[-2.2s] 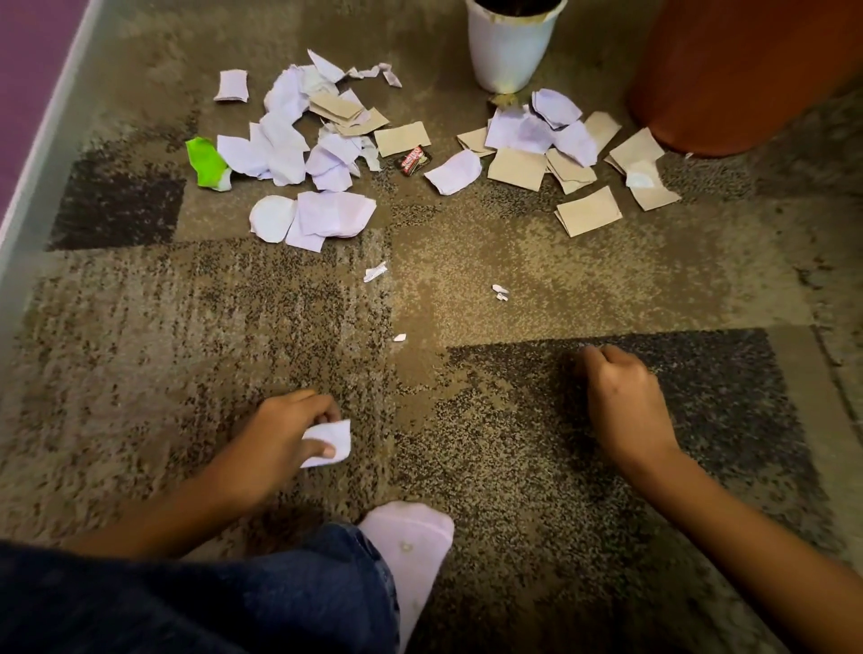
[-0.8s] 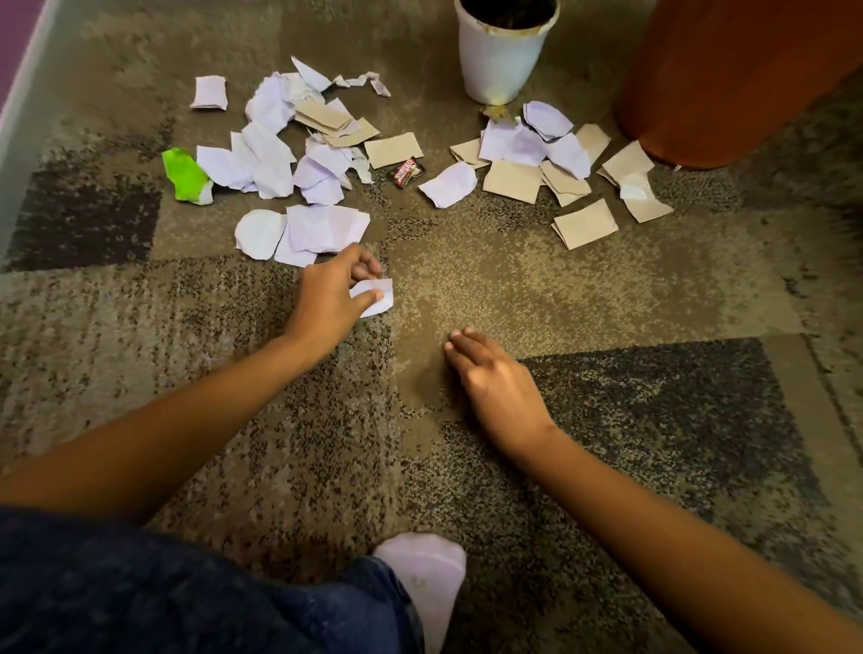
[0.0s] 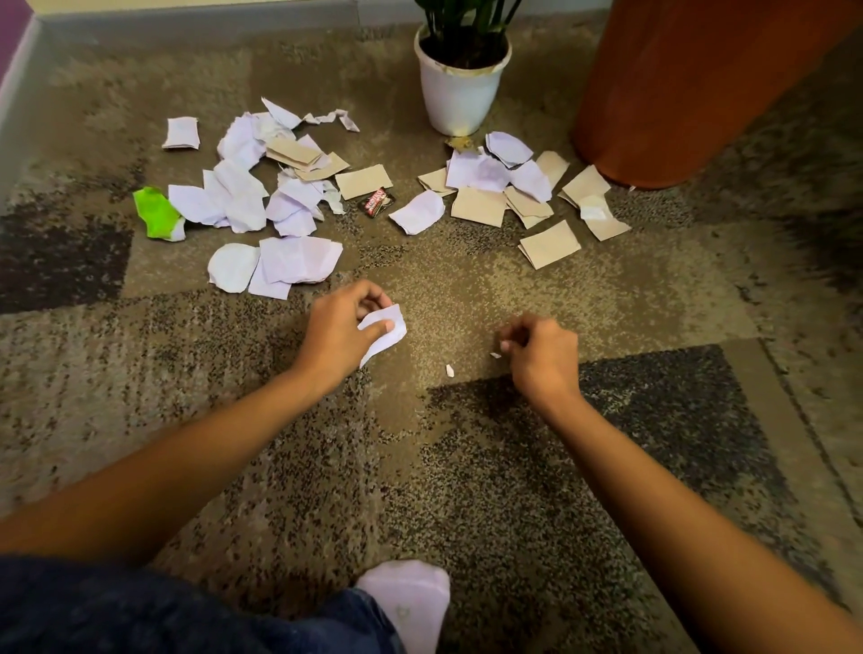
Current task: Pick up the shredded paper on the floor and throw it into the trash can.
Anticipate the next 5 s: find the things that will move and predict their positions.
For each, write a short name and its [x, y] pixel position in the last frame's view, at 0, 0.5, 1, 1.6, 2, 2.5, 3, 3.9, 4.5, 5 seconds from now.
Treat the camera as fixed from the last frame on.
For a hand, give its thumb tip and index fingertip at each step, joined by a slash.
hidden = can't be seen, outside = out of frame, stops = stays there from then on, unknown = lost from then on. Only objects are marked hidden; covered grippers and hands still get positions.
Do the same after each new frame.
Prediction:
folded white paper scrap: [384, 332] [393, 333] [407, 328] outside outside hidden hidden hidden hidden hidden
tiny white paper bits: [496, 355] [448, 366] [483, 340] outside hidden hidden hidden hidden hidden hidden
bunch of white and brown scraps with wrapper: [477, 186] [477, 186] [477, 186] [477, 186] [477, 186] [477, 186] [477, 186] [475, 199] [465, 218] [466, 249]
bunch of brown and white paper scraps: [531, 187] [531, 187] [531, 187] [531, 187] [531, 187] [531, 187] [531, 187] [522, 187] [524, 221] [513, 226]
rounded white paper scrap: [417, 212] [417, 212] [417, 212] [417, 212] [417, 212] [417, 212] [417, 212] [417, 212] [417, 212] [415, 247]
folded brown paper piece: [550, 244] [550, 244] [550, 244] [550, 244] [550, 244] [550, 244] [550, 244] [539, 249] [539, 256] [535, 259]
left hand: [392, 325]/[390, 308] [399, 329]/[398, 312] [418, 316]/[418, 302] outside outside [575, 107]/[579, 107] [476, 144]/[451, 145] [500, 168]/[515, 144] [472, 215]/[472, 157] [468, 285]/[482, 197]
right hand: [513, 343]/[504, 338] [449, 370]/[444, 364] [486, 340]/[479, 340] outside outside [657, 187]/[645, 162] [553, 205]/[576, 182] [495, 208]/[509, 165] [516, 249]/[522, 190] [486, 282]/[482, 214]

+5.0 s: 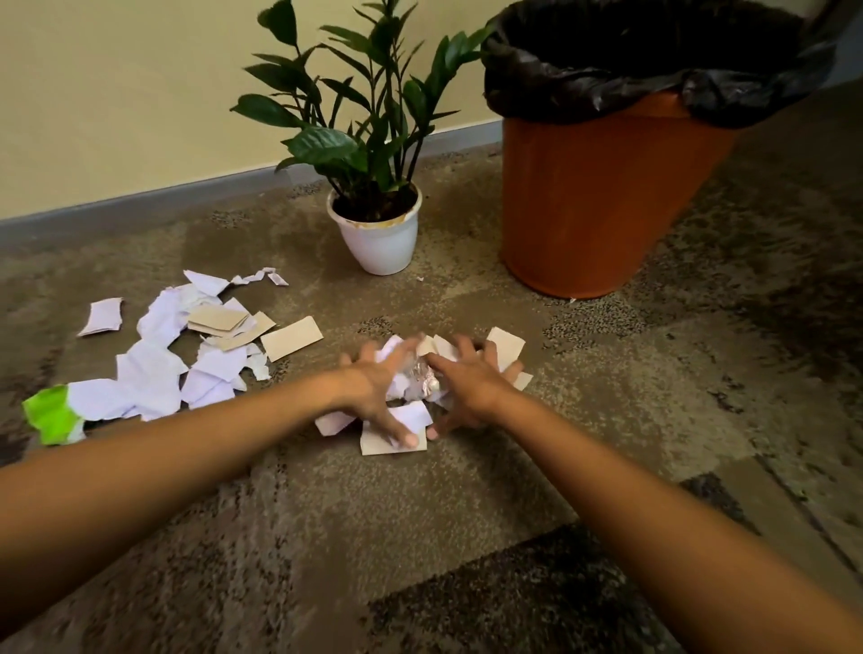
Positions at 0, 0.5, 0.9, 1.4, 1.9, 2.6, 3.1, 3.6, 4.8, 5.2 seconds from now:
bunch of white and brown scraps with wrapper: [398, 407] [400, 395] [485, 279] outside hidden hidden hidden hidden hidden hidden
bunch of brown and white paper scraps: [452, 364] [476, 371] [559, 262] outside hidden hidden hidden hidden hidden hidden
rounded white paper scrap: [334, 421] [346, 445] [417, 448] [417, 448] [417, 448] [423, 456] [438, 360] [436, 306] [435, 333] [433, 340]
folded brown paper piece: [480, 402] [478, 404] [484, 382] stops
folded brown paper piece: [504, 348] [541, 353] [541, 367] [541, 367] [541, 367] [514, 359] [558, 382] [569, 378] [547, 396] [512, 399]
left hand: [409, 445]/[414, 339] [407, 402]/[416, 376] [506, 285]/[504, 253] outside [578, 50]/[582, 63] [431, 456]/[426, 412] [437, 345]/[431, 329] [434, 286]/[426, 265] [432, 321]/[435, 289] [409, 323]/[414, 317]
right hand: [430, 435]/[417, 357] [482, 384]/[472, 367] [529, 291]/[534, 260] outside [738, 98]/[700, 77] [462, 414]/[460, 364] [542, 369]/[540, 365] [563, 316]/[553, 299] [540, 409]/[537, 361] [507, 400]/[504, 377]

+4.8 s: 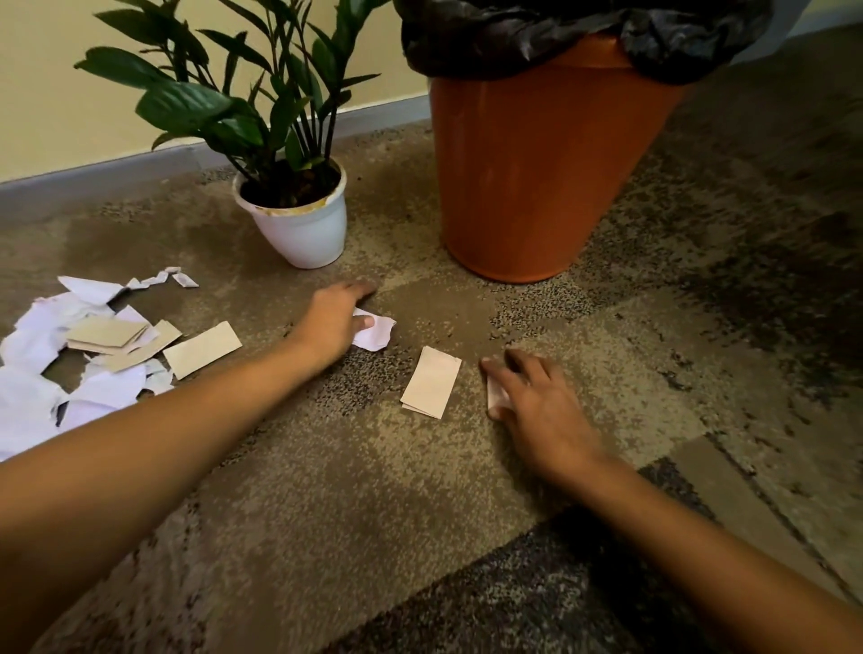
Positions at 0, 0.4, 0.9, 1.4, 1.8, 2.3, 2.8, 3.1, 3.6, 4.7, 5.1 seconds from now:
rounded white paper scrap: [372, 330] [370, 339] [373, 340] [362, 358] [363, 345] [389, 319] outside outside [438, 385] [401, 369] [398, 373]
folded brown paper piece: [431, 382] [431, 382] [448, 373] [499, 383] [417, 439] [478, 357] outside hidden hidden hidden hidden
folded brown paper piece: [496, 392] [458, 401] [436, 396] [516, 391] [422, 453] [485, 371] outside hidden hidden hidden hidden
handful of brown and white paper scraps: [115, 337] [115, 337] [115, 337] [115, 337] [115, 337] [115, 337] hidden hidden hidden [123, 337] [127, 352]
left hand: [369, 318]/[371, 282] [342, 322]/[348, 314] [352, 344]/[354, 304] [342, 349]/[347, 336] [341, 347]/[342, 338] [366, 330]/[364, 315] outside outside [418, 115]/[434, 113] [168, 398]/[148, 311] [102, 361]/[123, 342]
right hand: [490, 406]/[484, 354] [453, 401]/[449, 376] [440, 390]/[436, 368] [491, 383]/[515, 352] [439, 425]/[422, 410] [499, 346]/[490, 325] outside outside [555, 231]/[517, 217] [422, 392]/[410, 363] [423, 396]/[412, 366]

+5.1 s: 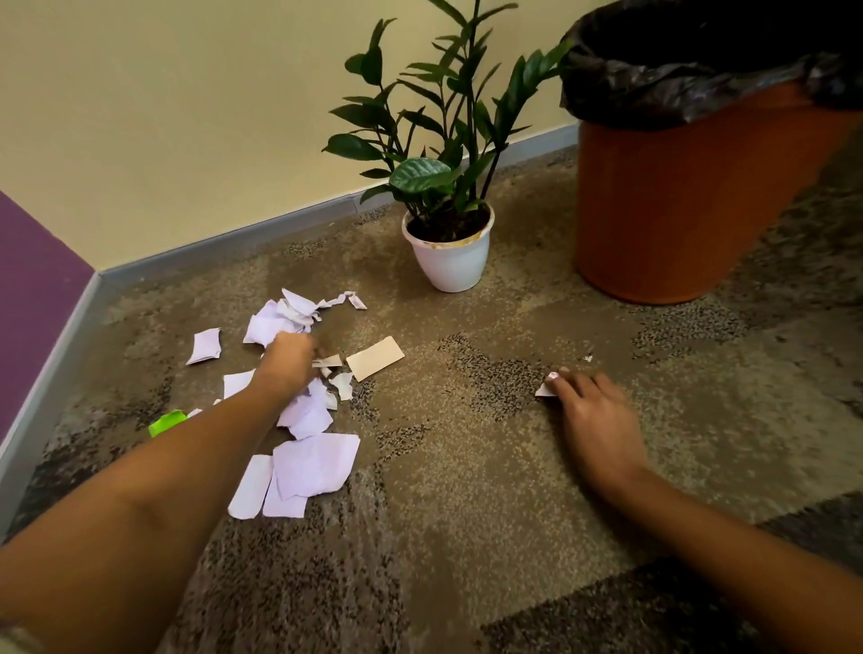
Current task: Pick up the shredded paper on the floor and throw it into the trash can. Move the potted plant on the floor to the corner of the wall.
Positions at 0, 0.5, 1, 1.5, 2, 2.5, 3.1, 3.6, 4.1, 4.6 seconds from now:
rounded white paper scrap: [547, 386] [562, 395] [783, 110] hidden hidden hidden hidden hidden hidden hidden
handful of brown and white paper scraps: [318, 359] [372, 349] [695, 47] [796, 18] hidden hidden hidden hidden hidden hidden
large bunch of white and green paper scraps: [290, 445] [290, 445] [290, 445] [290, 445] [290, 445] [290, 445] [290, 445] [290, 445] [157, 386] [209, 412]
bunch of white paper scraps: [271, 322] [271, 322] [271, 322] [271, 322] [271, 322] [271, 322] [271, 322] [271, 322] [248, 338] [267, 355]
left hand: [306, 365]/[317, 350] [376, 330]/[359, 319] [663, 89]/[677, 73] outside [671, 58]/[677, 86] [354, 248]/[372, 259] [146, 357]/[140, 332] [249, 438]/[180, 391] [289, 424]/[254, 365] [276, 417]/[282, 400]
right hand: [571, 408]/[558, 380] [584, 400]/[565, 380] [756, 127]/[773, 105] [848, 9]/outside [759, 104]/[707, 97] [433, 190]/[418, 201] [306, 360]/[287, 315] [320, 331]/[327, 274] [249, 379]/[242, 348] [297, 432]/[276, 397]

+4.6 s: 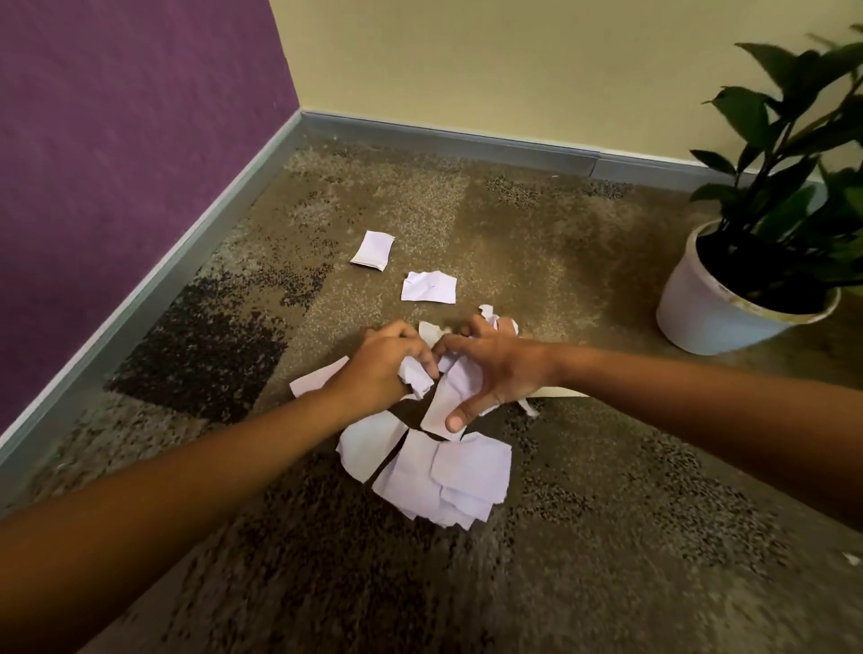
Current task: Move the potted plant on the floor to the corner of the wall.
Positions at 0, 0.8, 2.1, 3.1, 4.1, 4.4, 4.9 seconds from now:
large bunch of white and green paper scraps: [431, 418] [440, 500] hidden hidden hidden hidden hidden
rectangular brown paper piece: [556, 392] [535, 473] hidden hidden [608, 545] [608, 545] [536, 474]
bunch of white paper scraps: [442, 306] [461, 353] [461, 353] [461, 353] [461, 353] [461, 353] [482, 349]
left hand: [421, 380]/[436, 367] [415, 446]/[385, 381] [685, 298]/[721, 281] unknown
right hand: [448, 425]/[432, 360] [486, 456]/[479, 394] [729, 339]/[723, 285] outside outside [661, 577]/[629, 496] [524, 506]/[498, 468]

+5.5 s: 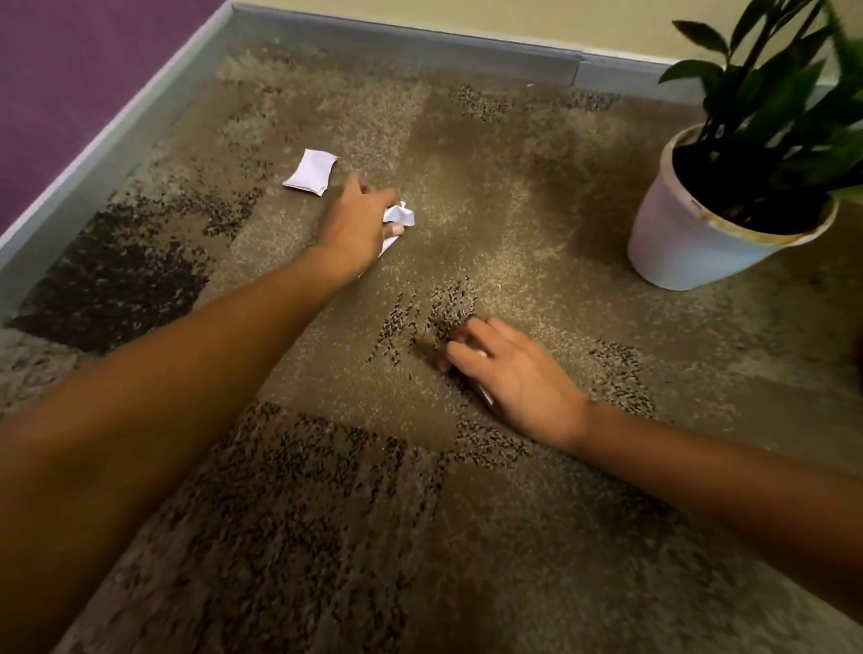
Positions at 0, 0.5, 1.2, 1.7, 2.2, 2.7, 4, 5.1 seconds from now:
rectangular brown paper piece: [483, 391] [485, 392] [488, 393] [489, 394] [486, 391] [519, 402] hidden hidden
bunch of white paper scraps: [394, 224] [332, 189] [340, 187] [379, 240] [383, 237] [380, 246] hidden hidden
left hand: [392, 224]/[386, 209] [324, 150]/[311, 120] [318, 154]/[311, 144] [383, 207]/[369, 195] [382, 208]/[360, 193] [381, 221]/[366, 220] unknown
right hand: [466, 375]/[445, 350] [469, 386]/[441, 355] [467, 385]/[445, 355] [469, 384]/[446, 356] [466, 384]/[446, 354] [498, 394]/[484, 359] unknown

